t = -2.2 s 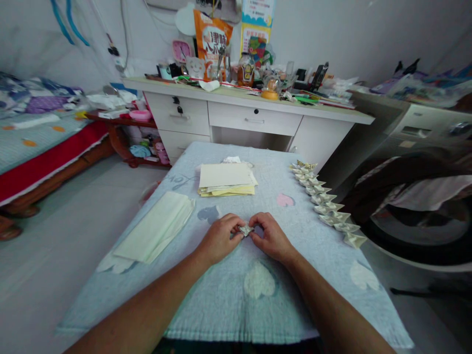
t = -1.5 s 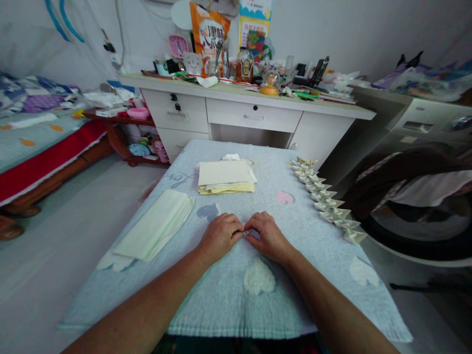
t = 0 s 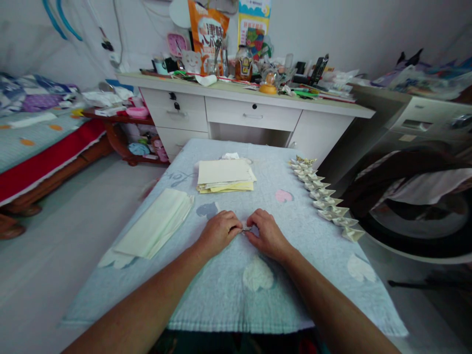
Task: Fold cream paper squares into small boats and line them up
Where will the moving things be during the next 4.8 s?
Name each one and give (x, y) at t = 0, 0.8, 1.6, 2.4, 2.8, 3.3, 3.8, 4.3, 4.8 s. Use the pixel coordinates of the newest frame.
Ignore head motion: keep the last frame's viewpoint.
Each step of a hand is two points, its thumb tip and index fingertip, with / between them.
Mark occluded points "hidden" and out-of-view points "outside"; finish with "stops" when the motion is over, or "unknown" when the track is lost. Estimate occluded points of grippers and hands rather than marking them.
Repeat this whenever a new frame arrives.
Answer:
right hand: (249, 233)/(248, 228) (249, 228)/(248, 231) (246, 226)/(247, 229) (245, 231)/(246, 229) (244, 231)/(244, 231) (244, 225)/(244, 227) stops

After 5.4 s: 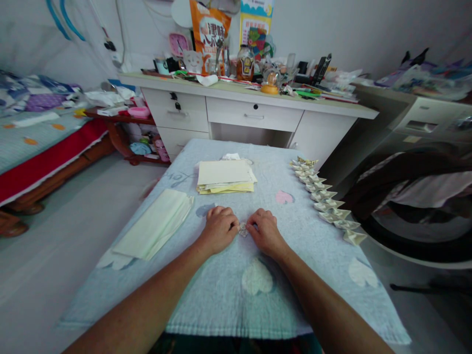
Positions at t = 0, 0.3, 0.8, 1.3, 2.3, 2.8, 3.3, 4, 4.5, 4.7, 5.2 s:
left hand: (238, 227)/(237, 231) (238, 225)/(237, 230) (238, 227)/(236, 228) (234, 221)/(236, 228) (241, 229)/(241, 226) (241, 224)/(244, 217) (243, 223)/(242, 222) (243, 223)/(245, 225) stops

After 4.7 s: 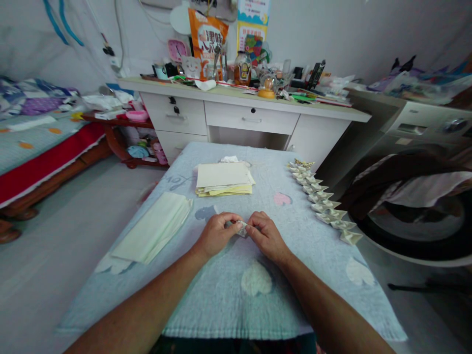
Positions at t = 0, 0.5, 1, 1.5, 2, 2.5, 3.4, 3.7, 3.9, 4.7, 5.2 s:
left hand: (241, 225)/(244, 226) (243, 228)/(244, 228) (243, 228)/(243, 231) (242, 226)/(241, 229) (243, 226)/(239, 230) (241, 224)/(239, 226) (236, 228)/(240, 227) (236, 227)/(240, 228) (235, 231)/(239, 232) (241, 236)/(241, 236) (242, 232)/(241, 236)

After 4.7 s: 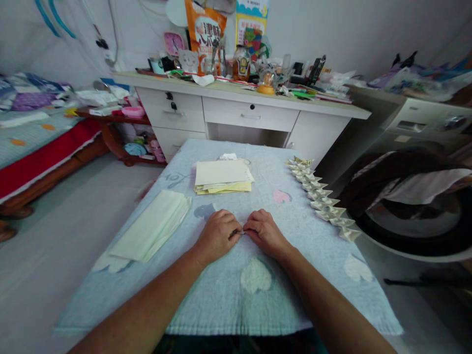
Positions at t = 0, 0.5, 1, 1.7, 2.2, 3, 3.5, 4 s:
left hand: (240, 234)/(240, 234) (241, 230)/(241, 233) (239, 229)/(236, 233) (237, 226)/(235, 229) (237, 227)/(235, 226) (241, 229)/(240, 225) (241, 224)/(241, 222) (243, 225)/(242, 222)

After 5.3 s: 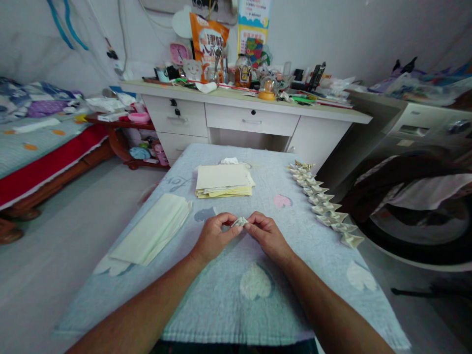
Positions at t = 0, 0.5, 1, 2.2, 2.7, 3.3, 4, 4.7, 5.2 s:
left hand: (241, 227)/(240, 228) (243, 234)/(238, 234) (242, 230)/(237, 234) (244, 232)/(238, 238) (244, 230)/(238, 238) (244, 231)/(240, 238) (243, 232)/(241, 236) (242, 230)/(239, 236) (238, 229)/(242, 229)
right hand: (245, 225)/(246, 231) (244, 228)/(245, 232) (246, 226)/(249, 232) (244, 234)/(247, 239) (243, 238)/(245, 241) (243, 235)/(246, 240) (243, 233)/(245, 238) (242, 232)/(243, 237) (245, 232)/(243, 228)

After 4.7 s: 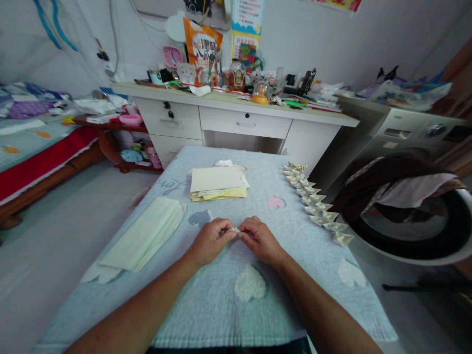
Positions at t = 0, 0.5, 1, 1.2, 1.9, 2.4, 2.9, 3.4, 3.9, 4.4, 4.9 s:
small folded cream paper boat: (235, 231) (237, 232) (236, 232) (236, 230) (236, 223) (238, 221) (241, 223) (238, 229) (238, 229) (242, 231) (239, 227)
left hand: (237, 232)/(234, 238) (232, 231)/(236, 231) (233, 231)/(233, 234) (229, 227)/(230, 230) (230, 219)/(227, 223) (229, 216)/(223, 220) (231, 219)/(227, 223) (239, 232)/(237, 223) (236, 230)/(234, 231) (237, 232)/(232, 238) (237, 234)/(240, 227)
right hand: (236, 233)/(237, 239) (239, 234)/(238, 230) (239, 230)/(237, 232) (244, 229)/(242, 231) (249, 221)/(249, 224) (251, 216)/(250, 218) (241, 229)/(244, 216) (240, 229)/(242, 231) (242, 230)/(244, 234) (238, 237)/(240, 239) (243, 229)/(247, 233)

